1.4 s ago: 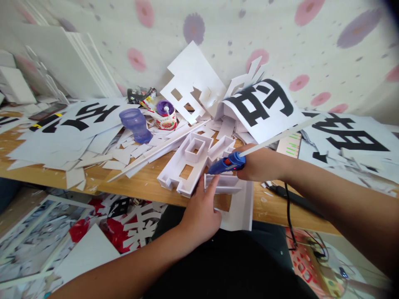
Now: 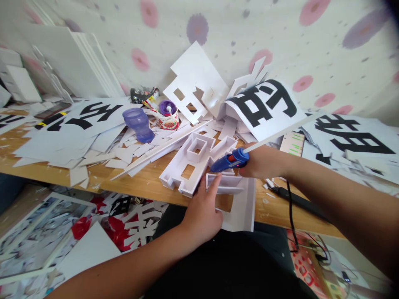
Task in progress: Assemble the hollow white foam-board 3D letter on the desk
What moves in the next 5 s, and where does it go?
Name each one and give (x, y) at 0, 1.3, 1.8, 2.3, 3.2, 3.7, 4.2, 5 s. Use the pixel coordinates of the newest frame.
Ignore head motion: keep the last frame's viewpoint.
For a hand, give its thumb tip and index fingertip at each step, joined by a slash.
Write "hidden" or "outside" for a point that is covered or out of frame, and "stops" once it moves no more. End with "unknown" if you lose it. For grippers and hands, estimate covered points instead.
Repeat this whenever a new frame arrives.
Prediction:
blue hot glue gun: (232, 160) (256, 155) outside outside hidden hidden hidden hidden
left hand: (213, 211)/(219, 173) (210, 211)/(219, 174) (208, 198)/(216, 170) unknown
right hand: (243, 170)/(235, 168) (257, 169)/(251, 167) outside outside (227, 190)/(218, 175) (221, 186)/(211, 177) (219, 185)/(212, 177) (217, 180)/(211, 178)

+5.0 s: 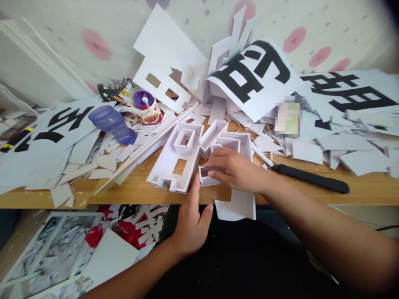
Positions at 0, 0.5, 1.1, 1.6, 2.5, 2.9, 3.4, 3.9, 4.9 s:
left hand: (207, 203)/(198, 174) (206, 204)/(198, 174) (207, 204)/(199, 173) (204, 209)/(199, 172) (206, 216)/(198, 174) (206, 217)/(198, 177) (204, 217)/(197, 177) (204, 219)/(197, 177) (211, 212)/(197, 175)

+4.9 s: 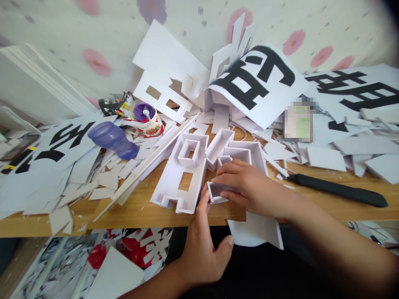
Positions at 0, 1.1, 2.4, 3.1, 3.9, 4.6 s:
black utility knife: (337, 189) (337, 189) (337, 189) (334, 187) (326, 185) (299, 189)
left hand: (226, 236)/(207, 193) (221, 237)/(206, 191) (221, 237)/(209, 191) (221, 229)/(209, 191) (193, 218)/(204, 207) (203, 199)/(211, 191)
right hand: (222, 193)/(212, 189) (259, 163)/(250, 159) (265, 185)/(255, 183) (302, 178)/(296, 167) (308, 183)/(301, 170) (277, 192)/(262, 178)

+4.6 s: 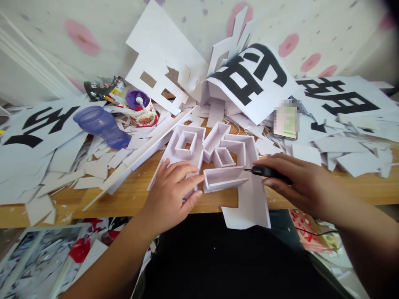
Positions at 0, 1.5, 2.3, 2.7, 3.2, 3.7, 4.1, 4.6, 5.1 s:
black utility knife: (284, 177) (234, 170) (234, 169) (306, 158) (304, 173) (317, 178) stops
left hand: (197, 187)/(204, 180) (203, 183)/(204, 177) (203, 188)/(209, 175) (202, 187)/(211, 171) (202, 183)/(213, 170) (204, 188)/(212, 173) (203, 186)/(208, 184) (202, 184)/(205, 189) (205, 184)/(207, 185)
right hand: (265, 180)/(253, 168) (227, 173)/(217, 171) (226, 175)/(219, 171) (294, 159)/(289, 155) (291, 169)/(283, 155) (219, 194)/(211, 172) (216, 187)/(211, 174) stops

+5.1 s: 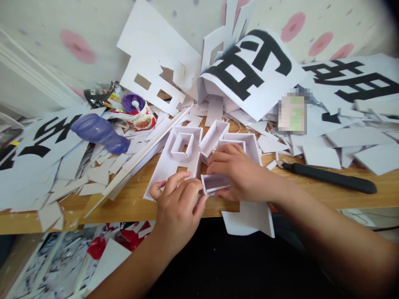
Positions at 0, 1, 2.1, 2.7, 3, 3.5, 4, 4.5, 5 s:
left hand: (201, 189)/(203, 190) (197, 188)/(204, 186) (203, 185)/(204, 188) (202, 187)/(201, 192) (202, 187)/(199, 191) (204, 185)/(199, 190) (204, 187)/(204, 178) (205, 188)/(208, 177) (206, 191)/(207, 178)
right hand: (217, 193)/(210, 180) (214, 194)/(209, 181) (213, 187)/(208, 178) (214, 188)/(211, 178) (214, 188)/(212, 178) (215, 188)/(212, 178) (220, 184)/(215, 175) (269, 176)/(270, 170) (266, 174)/(264, 170)

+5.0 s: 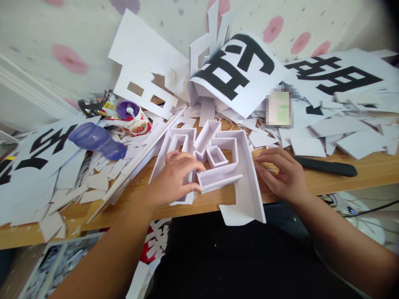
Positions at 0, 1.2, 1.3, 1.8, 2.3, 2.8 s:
right hand: (257, 167)/(255, 163) (256, 165)/(253, 163) (259, 164)/(255, 161) (215, 196)/(204, 174) (217, 192)/(204, 174) (218, 192)/(203, 175)

